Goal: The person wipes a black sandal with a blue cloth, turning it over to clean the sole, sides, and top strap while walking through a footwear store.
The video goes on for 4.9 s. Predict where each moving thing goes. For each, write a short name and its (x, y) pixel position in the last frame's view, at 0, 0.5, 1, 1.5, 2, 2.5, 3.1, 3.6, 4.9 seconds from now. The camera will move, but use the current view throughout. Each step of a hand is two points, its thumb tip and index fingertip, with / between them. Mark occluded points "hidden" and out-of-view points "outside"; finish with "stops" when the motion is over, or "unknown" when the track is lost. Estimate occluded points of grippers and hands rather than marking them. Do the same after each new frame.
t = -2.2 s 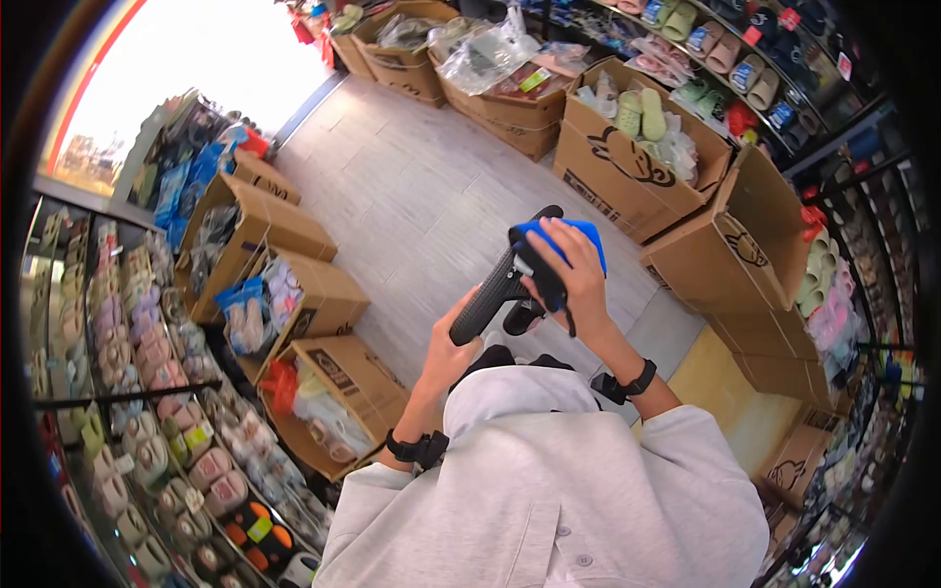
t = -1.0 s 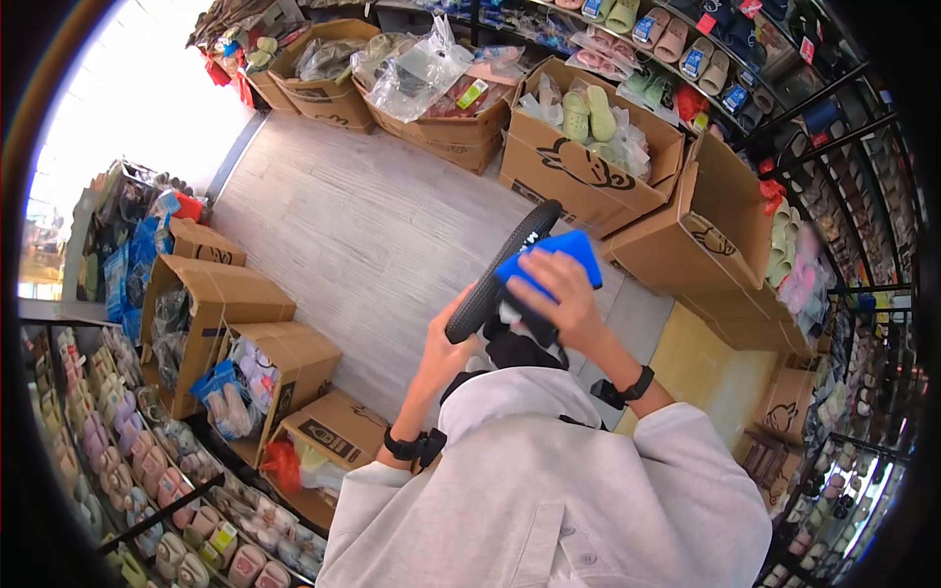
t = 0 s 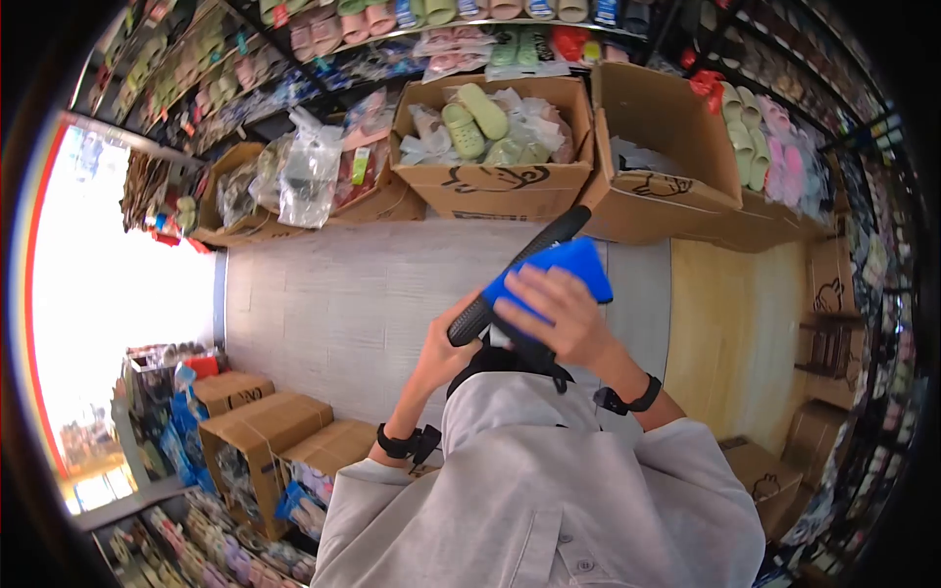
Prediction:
black slide sandal with white rabbit print: (518, 275) (649, 217) (725, 220) (764, 258) (790, 275) (819, 260) (827, 238) (832, 225) (847, 215)
blue and black cleaning cloth: (548, 285) (679, 226) (760, 233) (797, 274) (831, 294) (847, 277) (848, 258) (852, 232) (874, 227)
left hand: (472, 343)/(483, 291) (587, 251)/(623, 214) (674, 225)/(707, 206) (726, 259)/(747, 242) (765, 284)/(778, 264) (798, 249)/(814, 246) (809, 226)/(824, 226) (818, 223)/(828, 216) (833, 218)/(839, 205)
right hand: (524, 327)/(502, 303) (645, 245)/(644, 210) (727, 237)/(744, 207) (773, 272)/(791, 247) (815, 282)/(834, 271) (834, 263)/(850, 257) (839, 246)/(850, 242) (838, 231)/(847, 215) (863, 222)/(873, 213)

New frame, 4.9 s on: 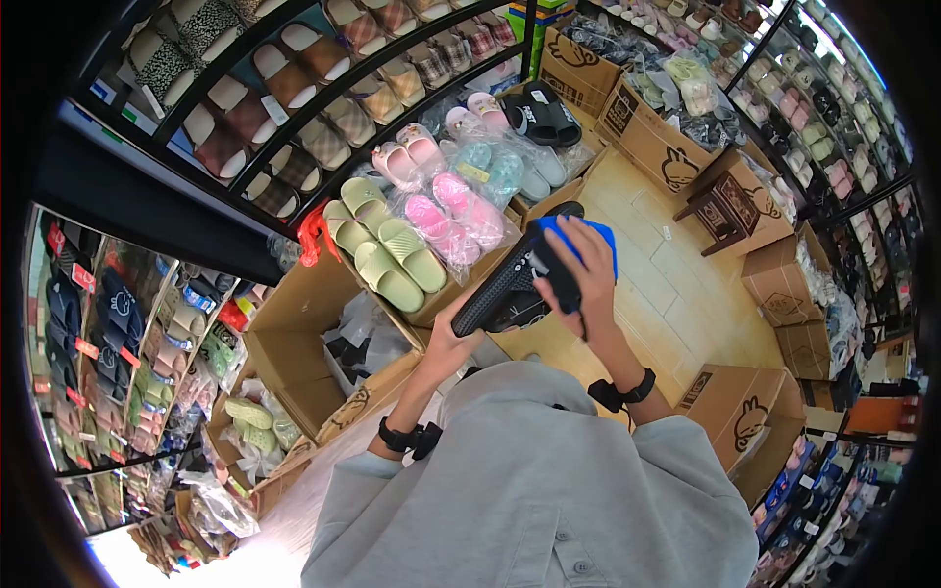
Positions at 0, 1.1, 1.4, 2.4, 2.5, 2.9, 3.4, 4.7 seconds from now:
blue and black cleaning cloth: (570, 254) (548, 254) (524, 286) (534, 285) (527, 293) (535, 278) (554, 264) (526, 297)
right hand: (532, 282)/(546, 234) (511, 283)/(517, 238) (515, 318)/(485, 306) (501, 325)/(488, 292) (510, 332)/(489, 305) (500, 327)/(491, 286) (517, 296)/(523, 247) (506, 334)/(481, 311)

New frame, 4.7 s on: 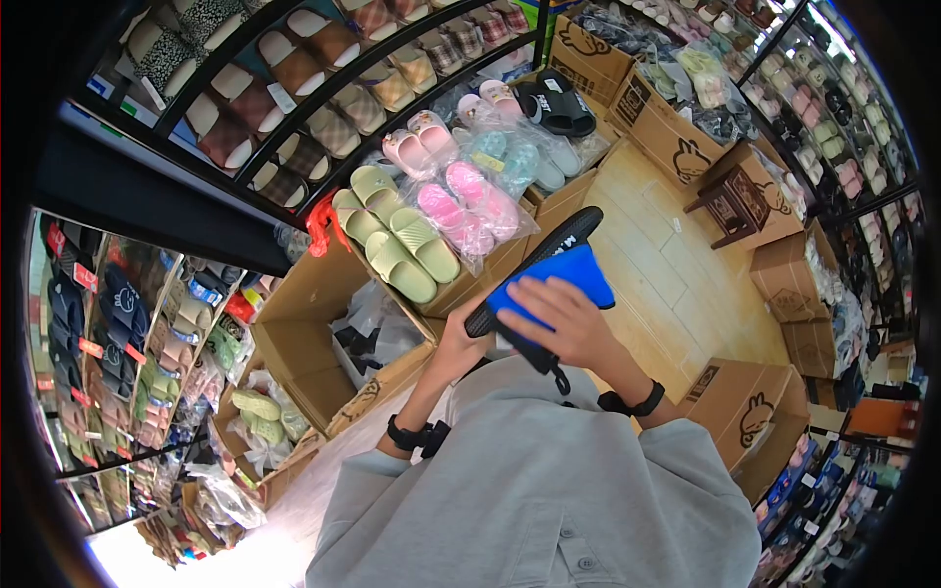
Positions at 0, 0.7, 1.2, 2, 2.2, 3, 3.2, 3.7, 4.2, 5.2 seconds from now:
black slide sandal with white rabbit print: (534, 273) (540, 274) (542, 272) (549, 271) (565, 272) (619, 256) (635, 254) (644, 224) (638, 217) (709, 238)
blue and black cleaning cloth: (551, 295) (554, 297) (557, 301) (604, 276) (630, 272) (664, 285) (713, 260) (728, 233) (707, 228) (775, 266)
left hand: (489, 336)/(500, 283) (495, 338)/(509, 285) (499, 334)/(510, 282) (510, 338)/(518, 286) (526, 335)/(533, 284) (579, 324)/(582, 275) (594, 318)/(596, 270) (596, 282)/(601, 236) (590, 262)/(597, 228) (659, 271)/(669, 240)
right hand: (530, 334)/(505, 310) (541, 332)/(511, 316) (536, 342)/(515, 319) (577, 319)/(570, 286) (589, 294)/(608, 253) (640, 318)/(638, 297) (697, 268)/(707, 232) (705, 239)/(721, 206) (682, 238)/(702, 211) (753, 256)/(782, 247)

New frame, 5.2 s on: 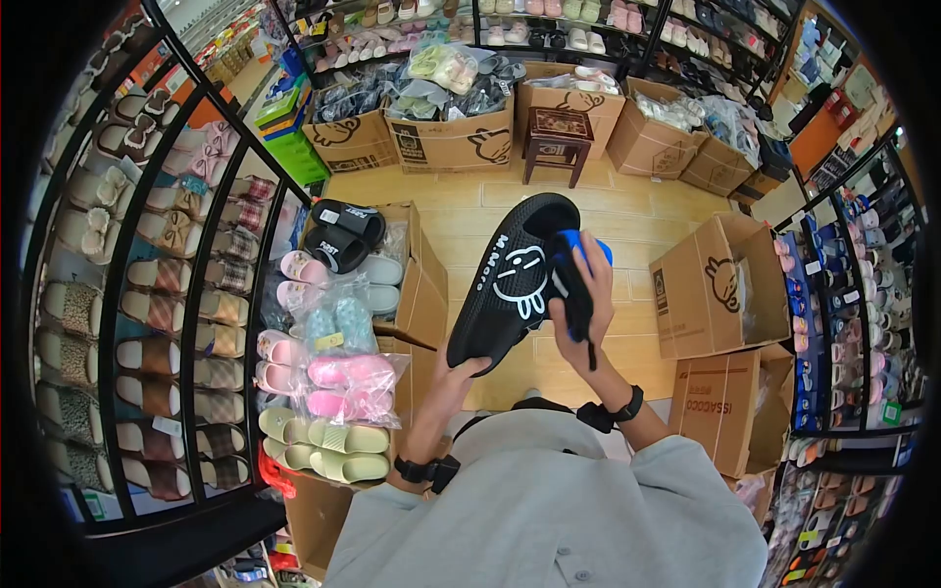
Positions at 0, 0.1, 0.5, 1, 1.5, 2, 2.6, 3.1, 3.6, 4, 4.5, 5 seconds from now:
black slide sandal with white rabbit print: (512, 281) (517, 280) (530, 291) (534, 311) (530, 326) (539, 337) (537, 348) (542, 352) (552, 358) (564, 356) (571, 345) (574, 324)
blue and black cleaning cloth: (578, 275) (576, 301) (603, 290) (605, 310) (594, 324) (589, 347) (582, 363) (577, 376) (575, 393) (621, 370) (643, 349) (656, 323)
left hand: (488, 363)/(481, 318) (492, 360)/(486, 315) (503, 369)/(499, 329) (503, 388)/(503, 345) (502, 399)/(502, 352) (506, 408)/(508, 356) (502, 416)/(504, 368) (507, 423)/(509, 374) (515, 423)/(515, 374) (527, 421)/(531, 372) (536, 420)/(536, 372) (551, 407)/(539, 362)
right hand: (546, 294)/(572, 247) (533, 332)/(553, 291) (568, 308)/(591, 262) (575, 320)/(596, 272) (556, 345)/(565, 304) (565, 372)/(548, 346) (563, 394)/(543, 376) (566, 408)/(535, 400) (560, 424)/(529, 418) (578, 393)/(587, 365) (609, 379)/(624, 333) (642, 348)/(646, 304)

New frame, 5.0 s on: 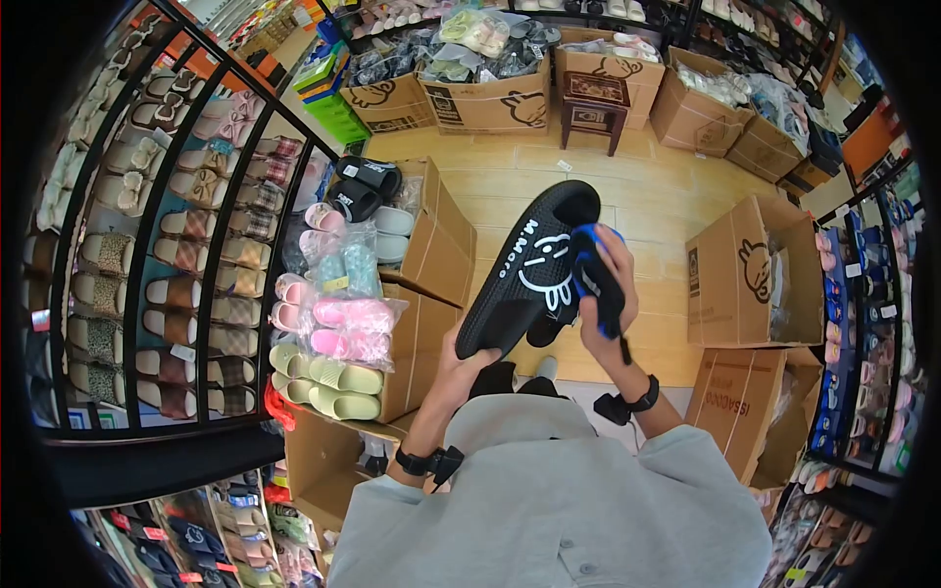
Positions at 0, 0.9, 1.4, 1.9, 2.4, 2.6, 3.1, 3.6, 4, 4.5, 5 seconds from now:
black slide sandal with white rabbit print: (531, 272) (503, 186) (444, 151) (428, 149) (456, 102) (484, 85) (555, 70) (605, 79) (621, 89) (621, 128) (577, 151)
blue and black cleaning cloth: (598, 272) (555, 171) (465, 132) (436, 118) (482, 87) (519, 71) (593, 63) (640, 61) (635, 68) (620, 112) (591, 145)
left hand: (495, 357)/(492, 309) (474, 250)/(481, 219) (415, 208)/(431, 183) (408, 202)/(411, 184) (429, 136)/(458, 137) (462, 119)/(489, 120) (534, 96)/(541, 93) (563, 95)/(575, 90) (566, 93)/(587, 89) (560, 127)/(591, 119) (526, 190)/(543, 154)
right hand: (575, 298)/(588, 248) (521, 198)/(539, 154) (449, 154)/(467, 114) (427, 138)/(439, 101) (463, 120)/(467, 85) (502, 98)/(509, 66) (568, 84)/(581, 60) (620, 72)/(610, 53) (607, 73)/(596, 53) (585, 119)/(583, 93) (555, 172)/(548, 140)

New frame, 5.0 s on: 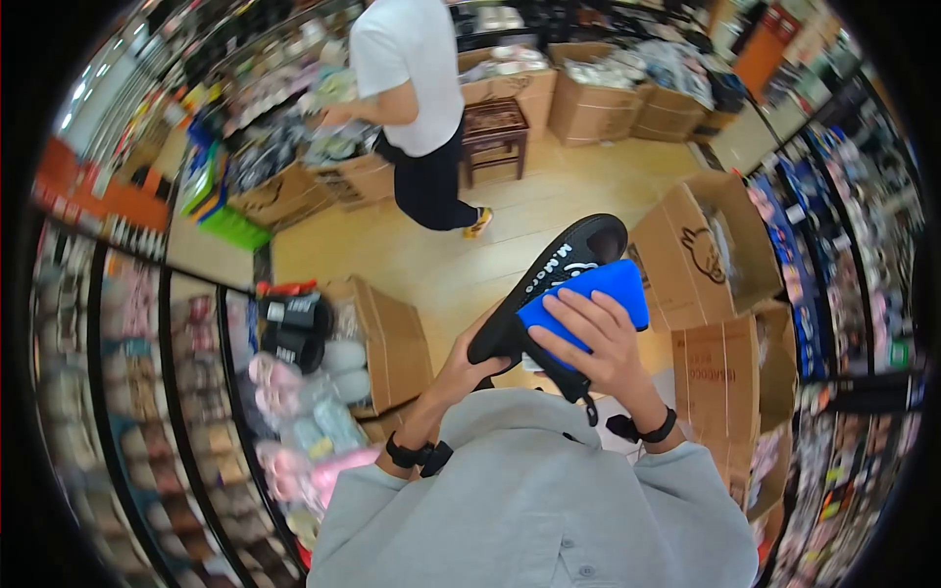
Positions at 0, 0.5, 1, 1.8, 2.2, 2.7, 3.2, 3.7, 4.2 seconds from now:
black slide sandal with white rabbit print: (550, 293) (489, 402) (487, 484) (495, 570) (500, 578) (516, 582) (529, 575) (526, 558) (537, 561)
blue and black cleaning cloth: (582, 315) (520, 456) (525, 509) outside outside outside outside stops
left hand: (511, 364)/(509, 303) (489, 475)/(458, 427) (497, 541)/(466, 504) outside/(485, 586) outside outside outside outside/(508, 582) outside/(518, 582)
right hand: (548, 355)/(534, 328) (511, 487)/(482, 483) (504, 535)/(487, 531) outside outside outside outside outside outside

